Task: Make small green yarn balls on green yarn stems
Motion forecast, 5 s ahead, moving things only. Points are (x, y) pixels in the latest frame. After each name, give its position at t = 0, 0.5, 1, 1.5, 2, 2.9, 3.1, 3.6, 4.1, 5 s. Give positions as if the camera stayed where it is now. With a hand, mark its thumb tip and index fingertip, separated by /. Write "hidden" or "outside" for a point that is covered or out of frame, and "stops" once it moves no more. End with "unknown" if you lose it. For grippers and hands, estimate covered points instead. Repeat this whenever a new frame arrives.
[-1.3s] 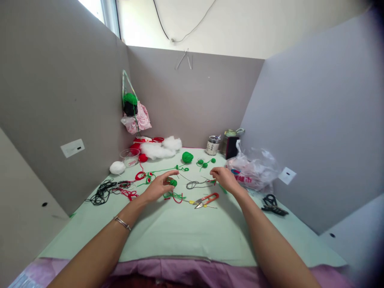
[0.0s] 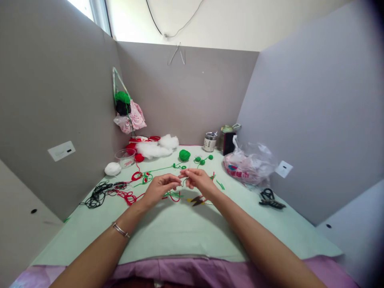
dark thread strand: (185, 182) (183, 185) (197, 179) (180, 189) (181, 187) (186, 189) (187, 187) (201, 183) (184, 191) (182, 189)
left hand: (179, 183)/(180, 182) (176, 178)/(174, 184) (175, 176)/(176, 178) (177, 183)/(176, 184) (179, 184)/(174, 185) (174, 176)/(169, 175) (178, 180)/(176, 182) (177, 179)/(177, 180) (179, 185)/(175, 187) (172, 174)/(173, 178)
right hand: (187, 171)/(183, 175) (181, 177)/(180, 184) (176, 187)/(175, 193) (180, 181)/(181, 189) (178, 181)/(182, 189) (184, 174)/(187, 180) (185, 172)/(189, 178) (175, 187)/(173, 191) (181, 181)/(183, 188) (181, 180)/(180, 186)

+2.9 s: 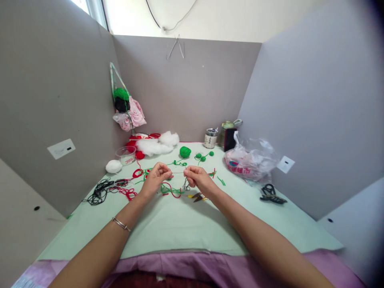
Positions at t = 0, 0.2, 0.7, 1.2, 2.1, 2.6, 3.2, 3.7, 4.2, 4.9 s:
dark thread strand: (186, 185) (187, 183) (201, 179) (183, 187) (182, 186) (183, 187) (185, 185) (184, 186) (195, 179) (182, 189)
left hand: (175, 172)/(170, 172) (179, 177)/(177, 179) (177, 176)/(177, 177) (180, 182)/(175, 183) (173, 171)/(173, 175) (179, 181)/(178, 183) (171, 171)/(168, 170) (173, 171)/(173, 175) (178, 178)/(178, 179) (179, 179)/(180, 180)
right hand: (184, 170)/(187, 176) (186, 168)/(190, 174) (176, 184)/(173, 187) (181, 177)/(183, 184) (181, 177)/(181, 182) (182, 177)/(182, 182) (182, 175)/(183, 180) (181, 177)/(181, 183) (174, 189)/(174, 196) (180, 180)/(177, 185)

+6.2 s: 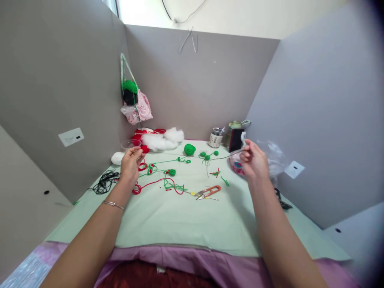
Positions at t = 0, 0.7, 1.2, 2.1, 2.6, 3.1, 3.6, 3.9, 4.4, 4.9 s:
small green crocheted ball: (208, 158) (208, 158) (196, 159) (175, 164) (178, 169) (176, 171) (176, 170) (178, 167) (177, 167) (180, 172)
dark thread strand: (207, 159) (193, 176) (177, 194) stops
metal sewing needle: (143, 152) (161, 176) (168, 174) (178, 171) (182, 172) (180, 174) (181, 172) (183, 169) (181, 171) hidden
left hand: (144, 150)/(139, 149) (158, 168)/(159, 169) (178, 169)/(178, 166) (171, 163)/(172, 164) (176, 168)/(175, 167) (175, 166)/(177, 161) (166, 158)/(171, 156) (178, 167)/(179, 165) (178, 170)/(180, 165) (181, 177)/(183, 169)
right hand: (247, 142)/(245, 141) (208, 151)/(210, 152) (194, 153)/(197, 158) (183, 172)/(180, 174) (183, 174)/(182, 178) (180, 175)/(182, 179) (181, 172)/(182, 176) (183, 171)/(182, 174) (186, 175)/(182, 174) (184, 175)/(185, 175)

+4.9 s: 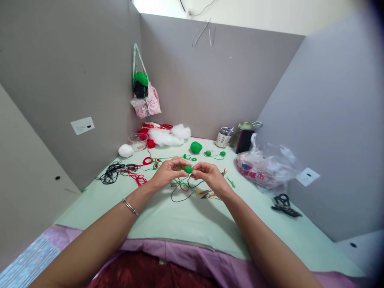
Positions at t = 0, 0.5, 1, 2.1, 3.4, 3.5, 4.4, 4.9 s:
small green crocheted ball: (188, 170) (189, 172) (189, 172) (186, 169) (182, 165) (181, 165) (186, 166) (188, 169)
dark thread strand: (183, 194) (183, 195) (183, 195) (213, 168) (207, 171) (216, 165) (198, 182) (204, 177)
left hand: (190, 175)/(191, 166) (191, 177)/(193, 170) (191, 176)/(192, 169) (185, 165)/(192, 167) (181, 161)/(187, 164) (180, 160)/(186, 163) (187, 168)/(191, 165) (188, 170)/(190, 167)
right hand: (192, 172)/(193, 173) (193, 174)/(191, 173) (194, 170)/(192, 169) (259, 145)/(260, 146) (212, 164)/(211, 170) (226, 162)/(224, 166) (199, 164)/(199, 173) (209, 159)/(208, 167)

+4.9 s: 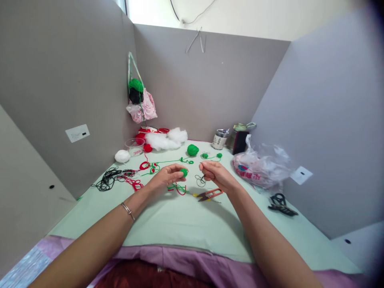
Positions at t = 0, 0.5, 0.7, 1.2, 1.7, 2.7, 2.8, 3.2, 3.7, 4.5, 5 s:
small green crocheted ball: (184, 172) (186, 191) (189, 194) (182, 190) (178, 189) (174, 190) (174, 190) (176, 191) (175, 190) (175, 190) (180, 169)
dark thread strand: (200, 180) (197, 184) (197, 185) (190, 186) (194, 187) (196, 184) (193, 186) (193, 186) (191, 187) (200, 182) (200, 184)
left hand: (184, 173)/(186, 170) (188, 180)/(190, 177) (189, 180)/(191, 181) (183, 169)/(183, 171) (187, 178)/(184, 179) (185, 172)/(185, 176) (183, 169)/(185, 172) (186, 177)/(188, 181) (187, 177)/(182, 177) (179, 182)/(179, 176) (178, 172)/(181, 167)
right hand: (204, 162)/(204, 170) (196, 168)/(196, 179) (196, 167)/(195, 178) (187, 178)/(188, 187) (192, 174)/(192, 182) (195, 170)/(195, 177) (190, 174)/(191, 182) (189, 176)/(189, 182) (188, 176)/(189, 184) (205, 166)/(202, 169) (199, 168)/(195, 170)

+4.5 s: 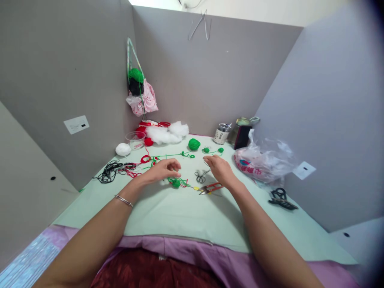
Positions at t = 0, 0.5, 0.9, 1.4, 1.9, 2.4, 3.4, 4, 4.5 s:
small green crocheted ball: (176, 183) (181, 162) (181, 162) (182, 162) (185, 164) (188, 158) (186, 166) (185, 168) (187, 170)
dark thread strand: (200, 176) (201, 177) (200, 178) (200, 180) (198, 180) (199, 177) (194, 178) (194, 180) (195, 181)
left hand: (180, 176)/(180, 170) (179, 166)/(182, 160) (179, 164)/(182, 159) (180, 165)/(183, 160) (183, 163)/(183, 167) (169, 147)/(166, 157) unknown
right hand: (206, 160)/(203, 163) (201, 162)/(196, 163) (192, 166)/(191, 167) (192, 168)/(190, 170) (189, 167)/(191, 171) (191, 163)/(192, 167) (189, 169)/(190, 171) (189, 174)/(187, 171) (191, 171)/(188, 166)

